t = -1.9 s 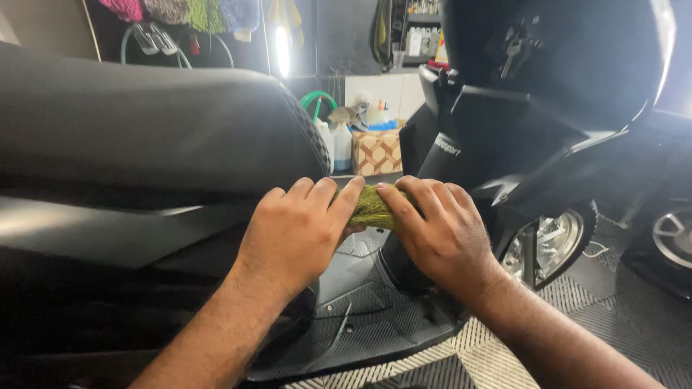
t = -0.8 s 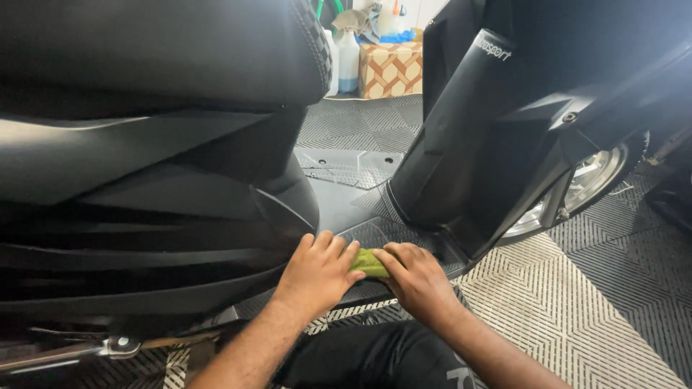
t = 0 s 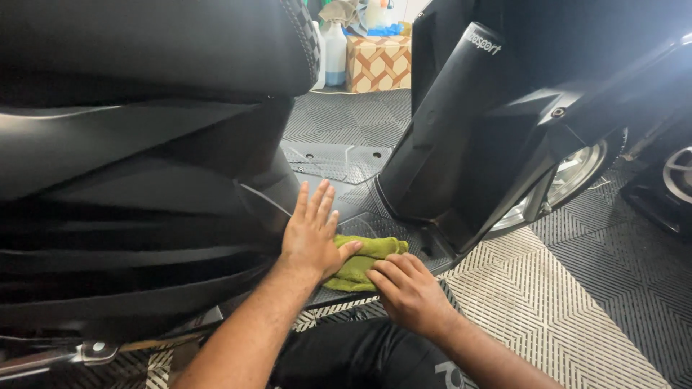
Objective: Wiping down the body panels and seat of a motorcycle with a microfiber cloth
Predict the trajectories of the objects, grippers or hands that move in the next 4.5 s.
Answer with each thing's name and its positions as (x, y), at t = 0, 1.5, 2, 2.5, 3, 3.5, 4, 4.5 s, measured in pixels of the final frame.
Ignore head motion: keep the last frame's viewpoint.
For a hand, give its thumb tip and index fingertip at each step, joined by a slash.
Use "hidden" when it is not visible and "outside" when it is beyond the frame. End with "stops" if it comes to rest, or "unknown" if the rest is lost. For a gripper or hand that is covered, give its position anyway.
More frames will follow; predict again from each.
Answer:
green microfiber cloth: (362, 263) (354, 254) (355, 253) (355, 252) (356, 247) stops
left hand: (362, 249)/(341, 209) (339, 260)/(340, 254) (338, 262)/(341, 250) (337, 265)/(342, 250) (341, 259)/(345, 245) (340, 266)/(344, 241) (339, 267)/(343, 235) (339, 266)/(341, 245)
right hand: (381, 284)/(368, 273) (378, 312)/(369, 271) (374, 310)/(368, 270) (372, 307)/(368, 267) stops

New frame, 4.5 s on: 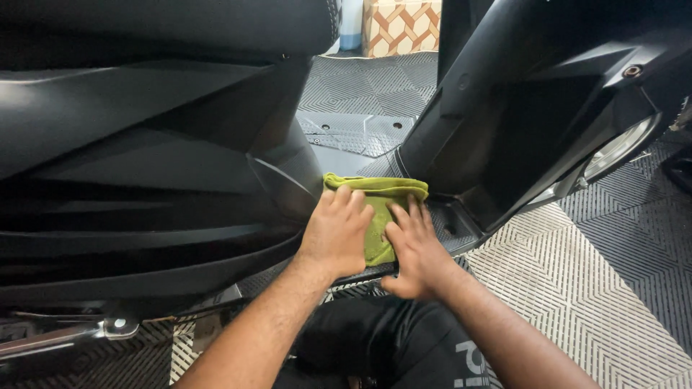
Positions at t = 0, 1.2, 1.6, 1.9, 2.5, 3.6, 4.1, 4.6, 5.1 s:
green microfiber cloth: (376, 218) (375, 217) (374, 221) (376, 220) (376, 221) (378, 223) (377, 222) (383, 223) (392, 234)
left hand: (358, 243)/(361, 221) (355, 248)/(365, 212) (349, 277)/(345, 259) (322, 267)/(333, 265) (325, 260)/(325, 268) (336, 271)/(359, 250) (378, 278)/(359, 248) (377, 235)/(384, 200) (396, 195)/(397, 189)
right hand: (389, 282)/(390, 239) (388, 288)/(395, 245) (410, 289)/(407, 263) (410, 271)/(406, 263) (413, 275)/(417, 272) (426, 280)/(431, 276) (424, 211)/(432, 192) (413, 199)/(416, 183) (413, 207)/(402, 188)

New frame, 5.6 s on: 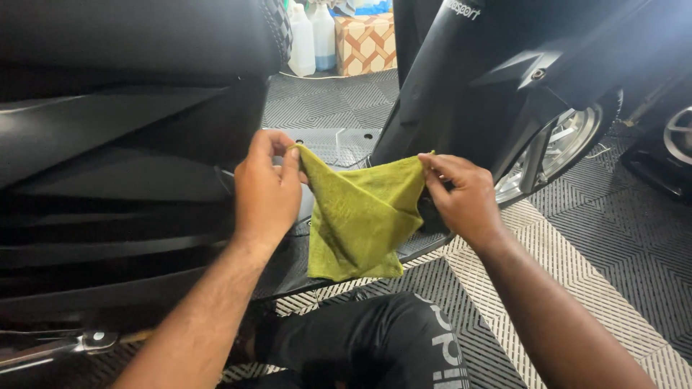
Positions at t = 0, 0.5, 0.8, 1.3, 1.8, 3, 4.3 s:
green microfiber cloth: (360, 219) (367, 218) (374, 214) (389, 232) (412, 205) (397, 255) (387, 227)
left hand: (292, 153)/(289, 144) (241, 149)/(242, 141) (222, 162)/(221, 156) (223, 174)/(227, 168) (189, 108)/(193, 100) (313, 34)/(308, 19) (423, 60)/(410, 54)
right hand: (427, 172)/(418, 157) (514, 170)/(508, 164) (532, 180)/(529, 175) (561, 182)/(557, 170) (656, 122)/(645, 119) (578, 65)/(577, 41) (422, 79)/(419, 21)

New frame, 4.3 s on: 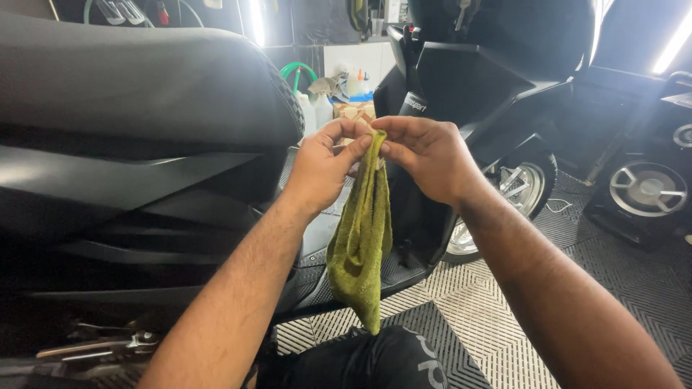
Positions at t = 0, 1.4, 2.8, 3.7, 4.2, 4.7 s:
green microfiber cloth: (362, 236) (362, 228) (365, 217) (363, 201) (361, 214) (354, 252)
left hand: (377, 138)/(371, 135) (326, 168)/(328, 159) (332, 180)/(317, 166) (303, 130)/(319, 117) (296, 180)/(304, 175) (305, 212)/(312, 207)
right hand: (375, 147)/(372, 119) (394, 135)/(395, 124) (417, 128)/(417, 118) (431, 119)/(425, 109) (424, 175)/(418, 165) (407, 208)/(403, 202)

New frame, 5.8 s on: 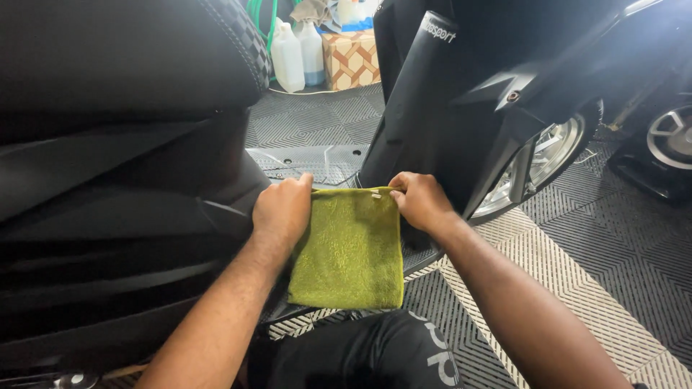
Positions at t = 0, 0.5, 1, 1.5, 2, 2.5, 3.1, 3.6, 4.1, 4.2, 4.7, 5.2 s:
green microfiber cloth: (348, 249) (350, 257) (344, 258) (343, 255) (343, 256) (348, 253) (350, 247) (350, 209) (352, 233) (352, 235) (356, 259) (357, 252)
left hand: (297, 190)/(306, 187) (319, 215)/(316, 203) (352, 249)/(335, 219) (332, 240)/(317, 219) (304, 222)/(306, 212) (300, 219)/(298, 214) (303, 222)/(309, 204) (297, 193)/(299, 158) (298, 237)/(311, 198) (300, 241)/(312, 202) (317, 257)/(318, 227) (310, 253)/(313, 225)
right hand: (391, 195)/(390, 187) (378, 208)/(380, 199) (350, 244)/(356, 218) (356, 240)/(365, 225) (367, 239)/(391, 236) (370, 242)/(381, 236) (371, 216)/(376, 209) (388, 188)/(397, 172) (381, 236)/(389, 214) (384, 240)/(390, 216) (395, 272)/(390, 254) (396, 261)/(397, 254)

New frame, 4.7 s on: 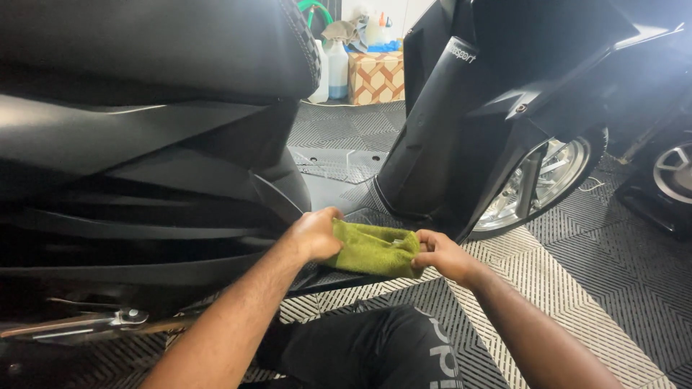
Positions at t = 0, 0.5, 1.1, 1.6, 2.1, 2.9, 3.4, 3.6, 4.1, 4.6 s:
green microfiber cloth: (374, 250) (376, 243) (374, 243) (370, 247) (370, 249) (369, 251) (369, 251) (372, 250) (386, 229) (379, 238)
left hand: (339, 244)/(341, 218) (333, 240)/(338, 215) (377, 238)/(367, 216) (374, 251)/(356, 221) (359, 249)/(344, 216) (367, 288)/(352, 227) (336, 291)/(347, 238) (345, 284)/(351, 251) (345, 215)/(351, 194) (364, 233)/(366, 209)
right hand: (410, 265)/(406, 249) (411, 255)/(412, 250) (375, 244)/(380, 212) (370, 255)/(383, 227) (383, 253)/(403, 225) (373, 288)/(390, 236) (404, 280)/(399, 247) (410, 264)/(404, 245) (408, 215)/(417, 207) (366, 227)/(365, 207)

